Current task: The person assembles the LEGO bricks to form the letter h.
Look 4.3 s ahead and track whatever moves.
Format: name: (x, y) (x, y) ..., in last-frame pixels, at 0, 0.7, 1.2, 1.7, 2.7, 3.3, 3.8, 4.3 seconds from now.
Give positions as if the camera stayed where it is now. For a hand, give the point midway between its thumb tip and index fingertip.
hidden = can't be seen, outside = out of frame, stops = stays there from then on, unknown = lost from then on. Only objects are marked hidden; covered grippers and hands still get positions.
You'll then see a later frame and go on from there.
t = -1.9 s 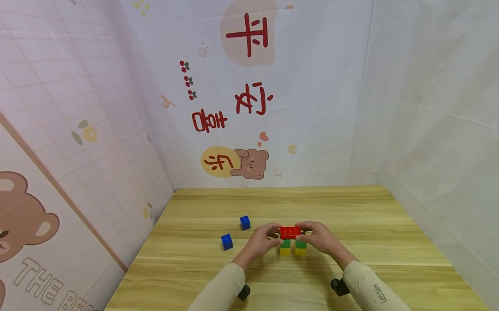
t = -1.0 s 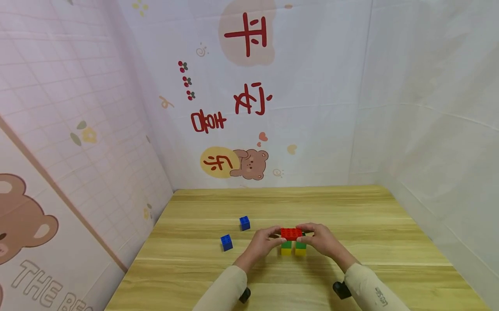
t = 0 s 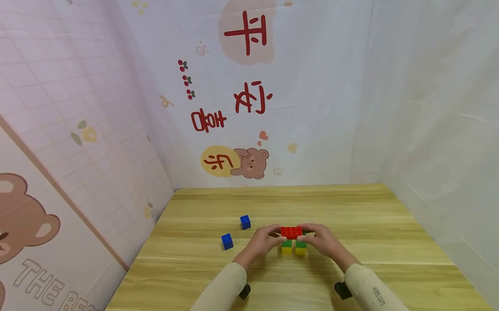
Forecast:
red flat LEGO brick: (292, 232) (290, 233) (291, 233) (290, 233) (275, 231) (268, 232) stops
left hand: (287, 236) (287, 236) (287, 237) (286, 236) (272, 235) (264, 236) (264, 237) (261, 240)
right hand: (298, 235) (299, 235) (297, 236) (297, 237) (282, 234) (275, 235) (279, 236) (283, 235)

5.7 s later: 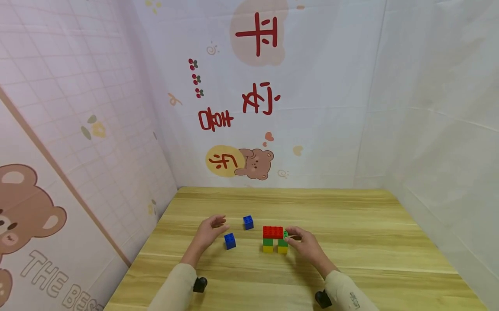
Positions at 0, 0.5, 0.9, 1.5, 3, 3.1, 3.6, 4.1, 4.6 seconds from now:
blue LEGO brick: (230, 241) (230, 241) (230, 241) (231, 241) (228, 228) (228, 227) (238, 214) (248, 209) (259, 208)
left hand: (226, 222) (223, 230) (226, 238) (228, 243) (225, 230) (225, 228) (236, 214) (246, 208) (257, 208)

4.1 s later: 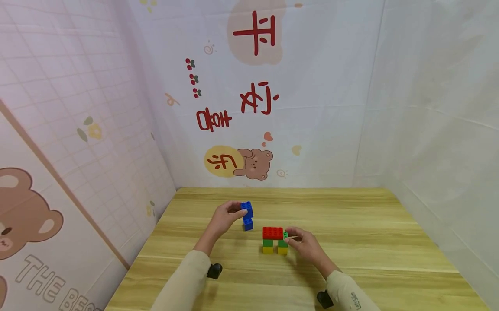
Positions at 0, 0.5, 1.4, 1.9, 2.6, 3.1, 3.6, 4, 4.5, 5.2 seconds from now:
blue LEGO brick: (247, 210) (258, 209) (265, 219) (267, 226) stops
left hand: (245, 209) (256, 209) (265, 219) (266, 225) (267, 224) (266, 227) (267, 227) (266, 227) (266, 228) (251, 231)

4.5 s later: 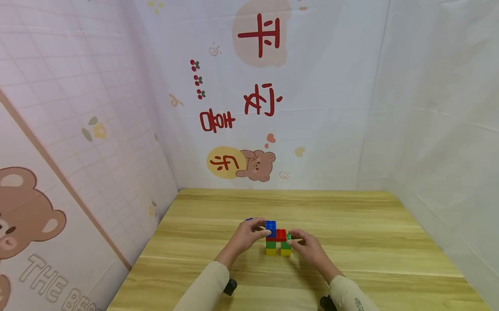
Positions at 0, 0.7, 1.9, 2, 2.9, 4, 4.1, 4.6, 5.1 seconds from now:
blue LEGO brick: (249, 219) (249, 219) (253, 222) (253, 222) (253, 223) (251, 215) (251, 214) (251, 211) (257, 207)
left hand: (270, 229) (255, 232) (247, 222) (248, 223) (249, 227) (246, 217) (246, 215) (246, 210) (253, 207)

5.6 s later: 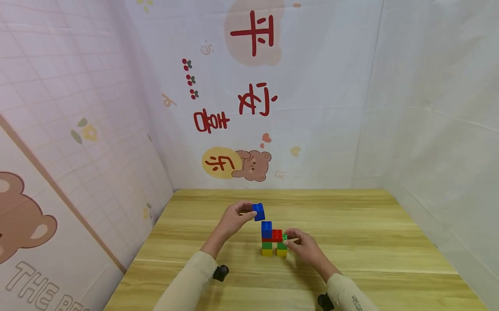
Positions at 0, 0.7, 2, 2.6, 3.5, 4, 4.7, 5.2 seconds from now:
blue LEGO brick: (259, 212) (266, 219) stops
left hand: (256, 211) (263, 219) (265, 222) (265, 222) (263, 222) (263, 223) (265, 237) (266, 239)

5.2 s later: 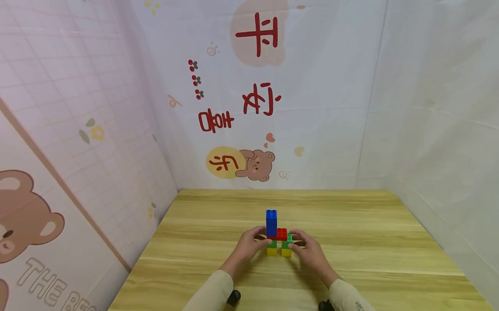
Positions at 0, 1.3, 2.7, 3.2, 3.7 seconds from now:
left hand: (271, 236) (270, 240) (272, 242) stops

